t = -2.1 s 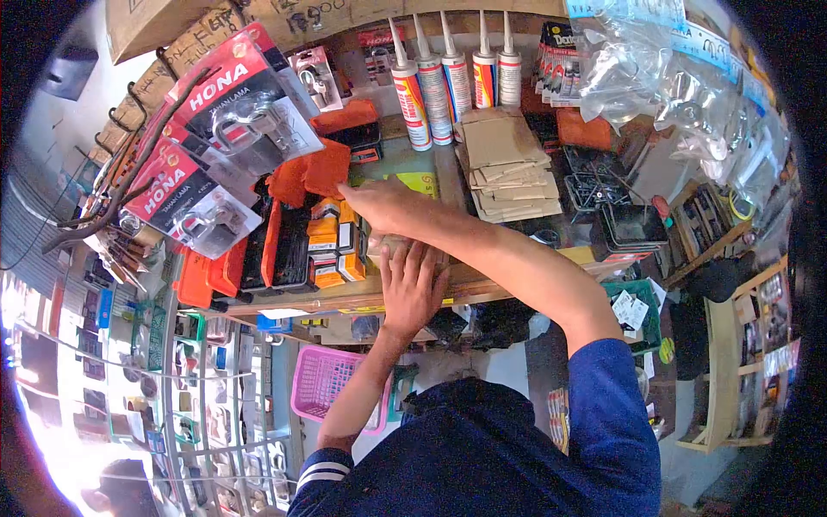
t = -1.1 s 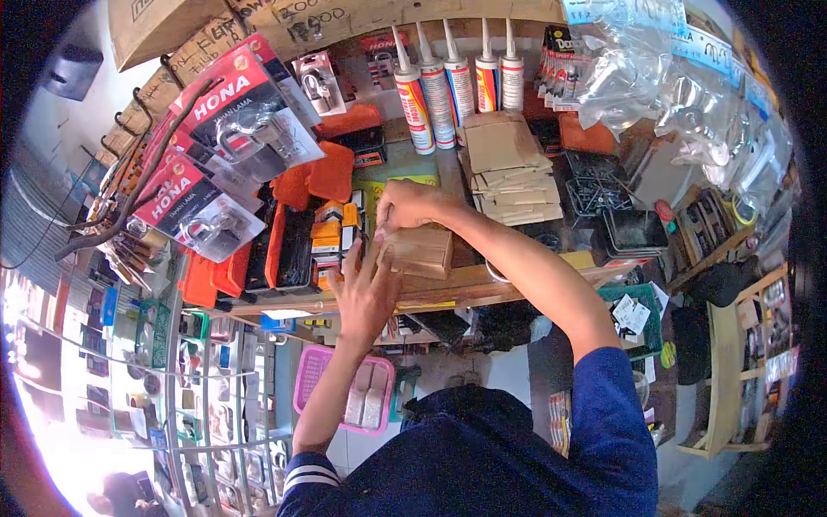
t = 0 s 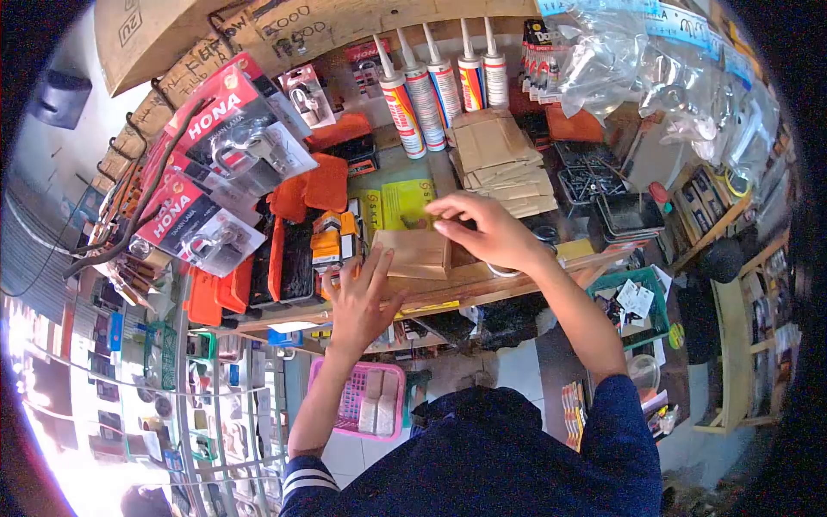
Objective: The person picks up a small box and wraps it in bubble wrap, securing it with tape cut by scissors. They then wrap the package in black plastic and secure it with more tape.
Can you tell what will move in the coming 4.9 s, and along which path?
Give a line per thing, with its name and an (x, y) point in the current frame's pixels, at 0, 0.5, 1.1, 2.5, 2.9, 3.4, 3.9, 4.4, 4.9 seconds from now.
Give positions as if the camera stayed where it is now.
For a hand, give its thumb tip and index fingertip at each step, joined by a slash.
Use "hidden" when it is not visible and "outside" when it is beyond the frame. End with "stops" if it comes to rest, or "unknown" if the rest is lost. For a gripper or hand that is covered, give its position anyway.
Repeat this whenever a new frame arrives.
roll of clear tape: (501, 262) (506, 251) (491, 274) (404, 363) (418, 385) (432, 423) (423, 422) stops
left hand: (399, 293)/(389, 253) (382, 277)/(376, 250) (382, 277)/(375, 246) (400, 365)/(393, 361) (412, 380)/(407, 373) (440, 414)/(439, 405) (428, 405)/(419, 398) (418, 398)/(413, 392) (421, 404)/(414, 395)
right hand: (440, 227)/(430, 212) (517, 275)/(512, 257) (484, 308)/(487, 292) (408, 402)/(406, 364) (428, 404)/(427, 379) (541, 248)/(535, 234) (539, 255)/(536, 240) (544, 245)/(535, 231) (560, 241)/(552, 226)

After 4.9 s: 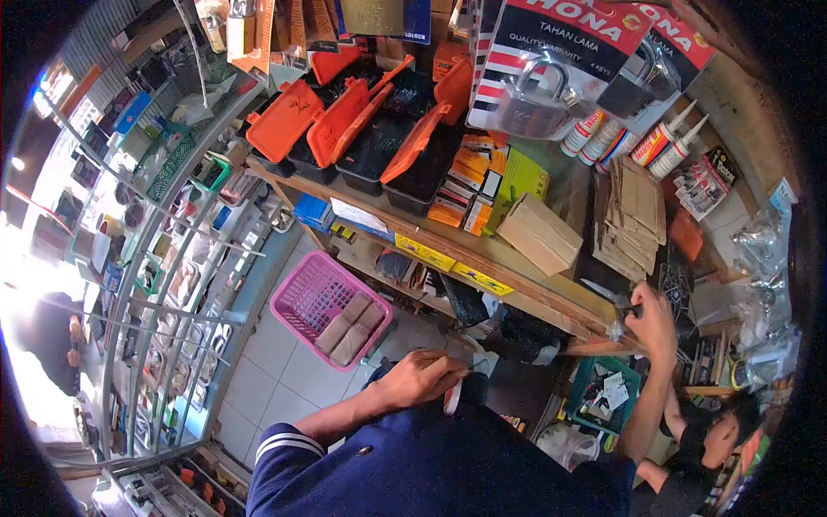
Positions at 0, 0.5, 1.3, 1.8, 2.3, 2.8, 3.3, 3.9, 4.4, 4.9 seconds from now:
roll of clear tape: (454, 394) (457, 387) (455, 390) (449, 391) (470, 380) (508, 344) (572, 310) (606, 287) stops
black-handled scissors: (618, 301) (528, 389) (483, 394) (481, 397) (615, 307) (608, 300) (622, 313) stops
left hand: (460, 379)/(460, 367) (450, 366)/(466, 367) (416, 351)/(470, 377) (405, 350)/(470, 370) (466, 404)/(480, 339) (502, 376)/(498, 291) (522, 362)/(521, 293) (536, 354)/(553, 300) (549, 344)/(565, 298) (556, 300)/(566, 250)
right hand: (636, 314)/(642, 301) (539, 422)/(528, 379) (508, 422)/(489, 387) (507, 421)/(496, 384) (621, 327)/(627, 314) (603, 332)/(610, 311) (564, 341)/(569, 329) (577, 315)/(588, 280) (567, 309)/(579, 279) (584, 275)/(598, 262)

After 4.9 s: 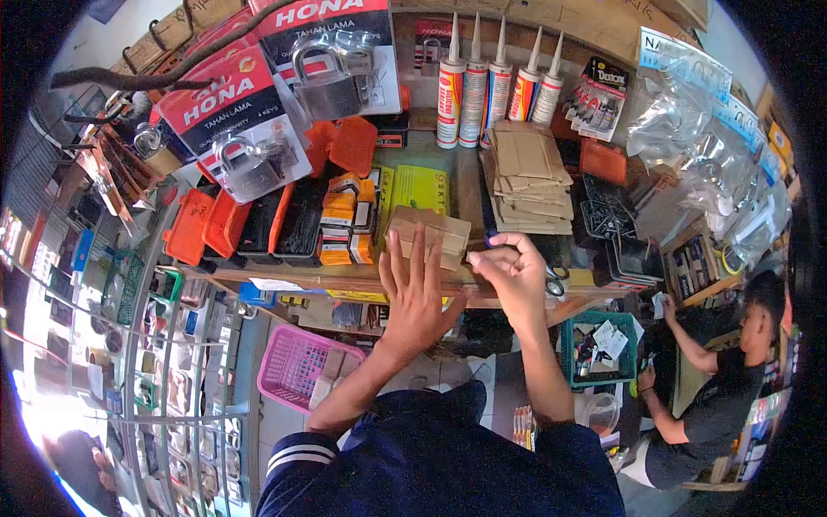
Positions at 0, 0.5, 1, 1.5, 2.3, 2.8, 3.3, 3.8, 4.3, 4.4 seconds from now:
left hand: (462, 291)/(446, 243) (458, 275)/(454, 233) (460, 273)/(461, 233) (458, 271)/(462, 235) (457, 273)/(458, 239) stops
right hand: (475, 257)/(489, 237) (490, 231)/(487, 215) (495, 207)/(489, 209) (499, 214)/(491, 218) (455, 289)/(469, 244) (452, 293)/(474, 247) (444, 294)/(470, 247) stops

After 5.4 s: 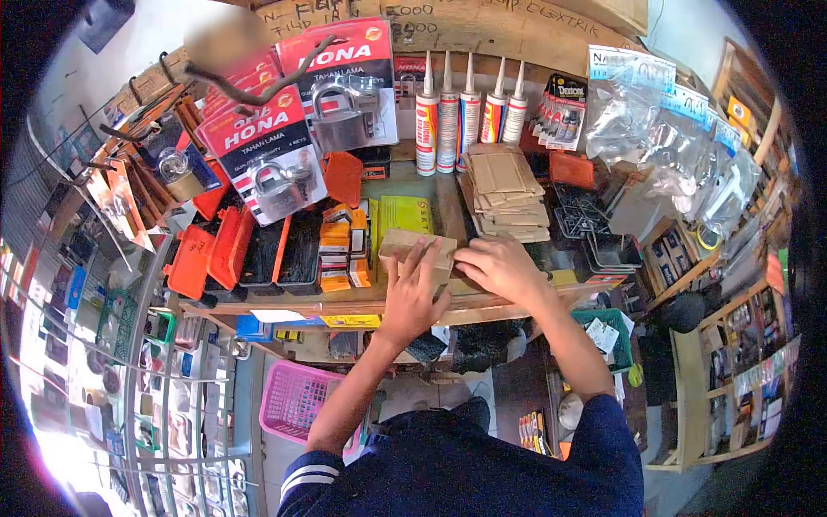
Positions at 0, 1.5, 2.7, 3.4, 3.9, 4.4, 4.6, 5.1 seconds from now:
small brown cardboard box: (417, 255) (416, 250) (435, 238) (418, 255) stops
left hand: (446, 290)/(438, 244) (448, 289)/(438, 243) (430, 301)/(408, 258) (427, 301)/(417, 260) (428, 302)/(432, 262) (429, 301)/(436, 262) (430, 302)/(440, 264) unknown
right hand: (464, 268)/(459, 257) (466, 259)/(461, 253) (464, 259)/(448, 241) (478, 277)/(457, 254) (464, 292)/(447, 272) (473, 284)/(461, 261) (469, 293)/(455, 271) (465, 295)/(453, 272)

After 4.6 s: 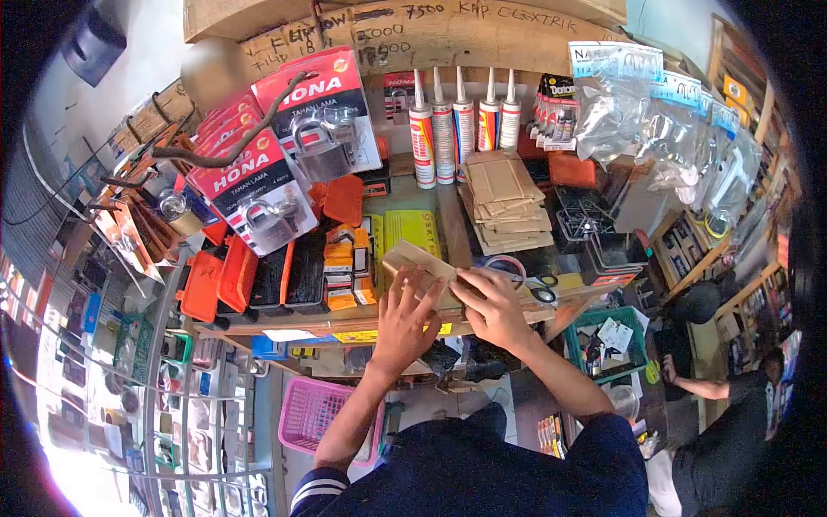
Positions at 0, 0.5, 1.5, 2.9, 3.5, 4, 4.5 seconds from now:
right hand: (473, 304)/(456, 284) (468, 307)/(454, 285) (464, 300)/(452, 285) (457, 285)/(448, 278) (453, 287)/(441, 275) (451, 300)/(448, 276) (437, 288)/(445, 257)

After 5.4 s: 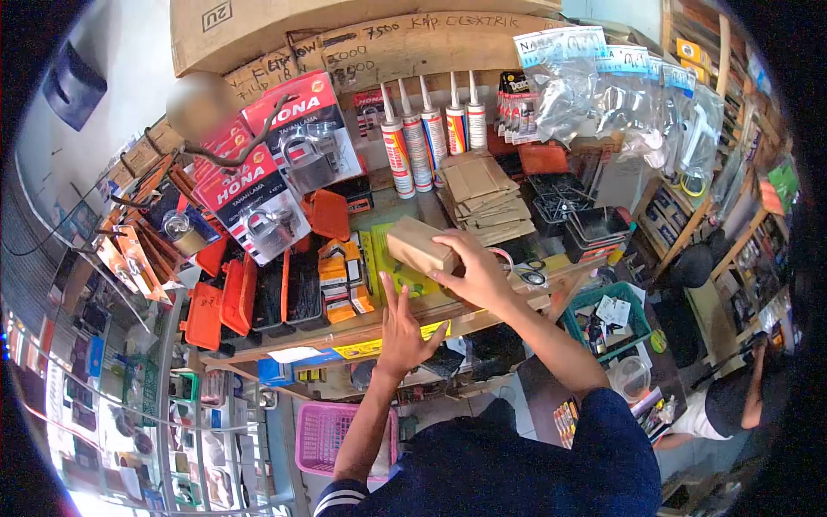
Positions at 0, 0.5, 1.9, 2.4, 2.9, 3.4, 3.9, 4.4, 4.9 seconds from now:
black bubble wrap sheet: hidden hidden (495, 351) (502, 350) (502, 356) (495, 365) (472, 382) (464, 402) (409, 460)
left hand: (445, 323)/(404, 282) (448, 323)/(414, 281) (486, 408)/(473, 392) (500, 363)/(492, 361) (495, 366)/(492, 365) (484, 374)/(490, 377) (461, 389)/(462, 391) (431, 446)/(424, 459) outside
right hand: (435, 273)/(439, 236) (462, 315)/(472, 269) (512, 343)/(525, 346) (529, 335)/(528, 343) (542, 329)/(541, 333) (508, 336)/(503, 334) (499, 350)/(501, 344) (487, 356)/(478, 378) (448, 371)/(438, 374)

